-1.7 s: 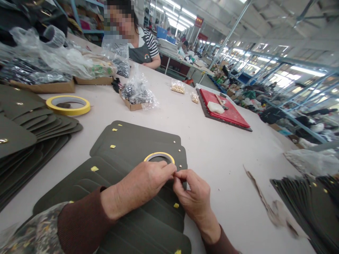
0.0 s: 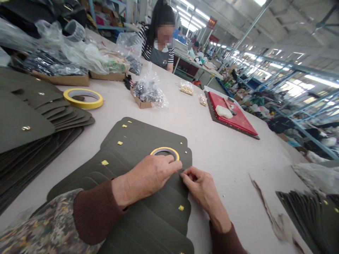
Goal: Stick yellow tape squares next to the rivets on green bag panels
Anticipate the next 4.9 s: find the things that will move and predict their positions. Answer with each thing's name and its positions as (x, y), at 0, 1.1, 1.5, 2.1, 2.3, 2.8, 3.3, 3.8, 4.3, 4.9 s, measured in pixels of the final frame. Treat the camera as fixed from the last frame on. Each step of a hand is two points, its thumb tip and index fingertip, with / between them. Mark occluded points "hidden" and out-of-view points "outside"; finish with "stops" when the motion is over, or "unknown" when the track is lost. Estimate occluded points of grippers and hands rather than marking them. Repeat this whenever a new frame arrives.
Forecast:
yellow tape roll: (165, 157) (172, 159) (164, 154) (162, 155) (162, 154) (162, 154) (162, 154) (162, 155) (162, 155) (166, 157)
left hand: (171, 170)/(174, 173) (180, 172)/(179, 175) (173, 166)/(172, 168) (172, 170)/(171, 171) (172, 170)/(171, 171) (172, 170)/(171, 171) (172, 169)/(171, 171) (172, 168)/(171, 170) (172, 171)/(171, 171) (174, 166)/(185, 154)
right hand: (184, 173)/(184, 180) (189, 168)/(189, 171) (189, 169)/(189, 173) (186, 174)/(185, 175) (189, 173)/(189, 172) (187, 175)/(188, 181) (188, 174)/(190, 181) (187, 172)/(190, 171) (186, 173)/(184, 179) (188, 173)/(184, 172)

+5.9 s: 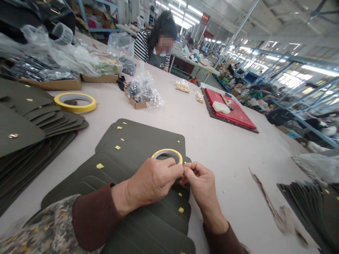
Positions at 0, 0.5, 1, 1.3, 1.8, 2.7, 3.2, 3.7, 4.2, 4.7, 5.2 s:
yellow tape roll: (167, 158) (160, 154) (157, 156) (157, 156) (160, 152) (161, 151) (155, 151) (154, 151) (156, 148) (159, 150) (159, 152)
left hand: (175, 173)/(175, 179) (169, 167)/(170, 170) (166, 169)/(168, 172) (169, 170)/(168, 172) (169, 162)/(179, 153) (171, 165)/(170, 168) (164, 164)/(165, 167) (163, 164)/(165, 167) (166, 158)/(168, 160) (168, 161)/(175, 153) (169, 160)/(169, 165)
right hand: (185, 167)/(185, 171) (184, 162)/(185, 167) (187, 163)/(189, 163) (185, 162)/(183, 167) (183, 167)/(181, 162) (184, 158)/(184, 161) (178, 161)/(177, 165) (181, 162)/(180, 165) (176, 165)/(176, 173) (177, 162)/(172, 161) (178, 163)/(174, 165)

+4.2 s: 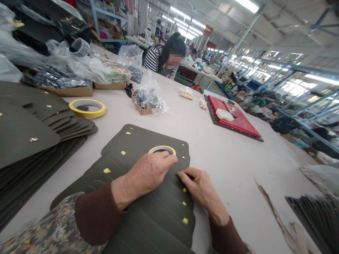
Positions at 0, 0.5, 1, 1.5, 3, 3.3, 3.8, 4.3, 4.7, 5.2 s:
yellow tape roll: (162, 154) (165, 156) (164, 158) (161, 155) (153, 148) (152, 145) (151, 146) (162, 152) stops
left hand: (171, 164)/(173, 166) (173, 168)/(181, 159) (175, 167)/(174, 171) (172, 168)/(171, 170) (163, 158)/(164, 161) (163, 156)/(164, 157) (162, 156)/(162, 158) (169, 161)/(176, 153) (169, 163)/(175, 157) (172, 162)/(173, 166)
right hand: (180, 172)/(180, 179) (182, 169)/(177, 168) (183, 170)/(179, 172) (187, 158)/(186, 161) (182, 165)/(181, 165) (184, 159)/(183, 158) (179, 165)/(177, 167) (183, 159)/(180, 157) (178, 165)/(174, 166) (177, 162)/(177, 166)

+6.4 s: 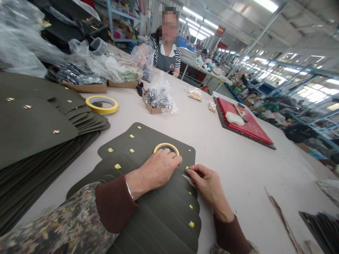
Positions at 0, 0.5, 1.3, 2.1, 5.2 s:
yellow tape roll: (166, 152) (172, 154) (170, 155) (165, 152) outside
stack of green bag panels with yellow tape squares: (149, 191) (149, 191) (149, 191) (149, 191) (124, 212)
left hand: (177, 166)/(176, 168) (181, 163)/(185, 164) (180, 164)/(179, 168) (174, 164)/(175, 167) unknown
right hand: (189, 169)/(189, 173) (188, 173)/(187, 181) (188, 169)/(183, 170) (192, 158)/(191, 163) (167, 141)/(171, 137)

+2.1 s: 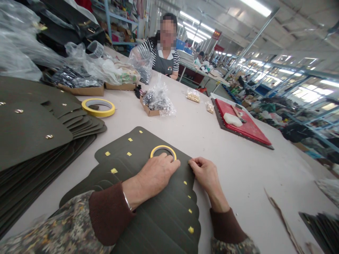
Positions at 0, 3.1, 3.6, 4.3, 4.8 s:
yellow tape roll: (163, 155) outside stops
stack of green bag panels with yellow tape squares: (147, 195) (122, 217) (115, 179) hidden hidden
right hand: (191, 160)/(190, 165) (165, 143)/(169, 139) (149, 148)/(154, 151) unknown

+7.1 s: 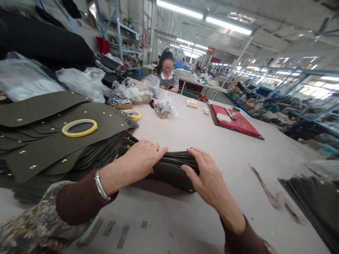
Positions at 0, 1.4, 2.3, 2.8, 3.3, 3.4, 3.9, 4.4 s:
left hand: (151, 168)/(166, 153) (152, 166)/(158, 153) (153, 172)/(152, 175) (154, 170)/(158, 152) (157, 173)/(157, 155) (157, 174)/(157, 155) (155, 172)/(155, 164) (155, 172)/(158, 153)
right hand: (184, 166)/(184, 152) (167, 154)/(164, 154) (173, 148)/(174, 151) (170, 156)/(171, 162) (166, 158)/(167, 165) (166, 158)/(168, 167) (169, 153)/(172, 165) (168, 156)/(170, 161)

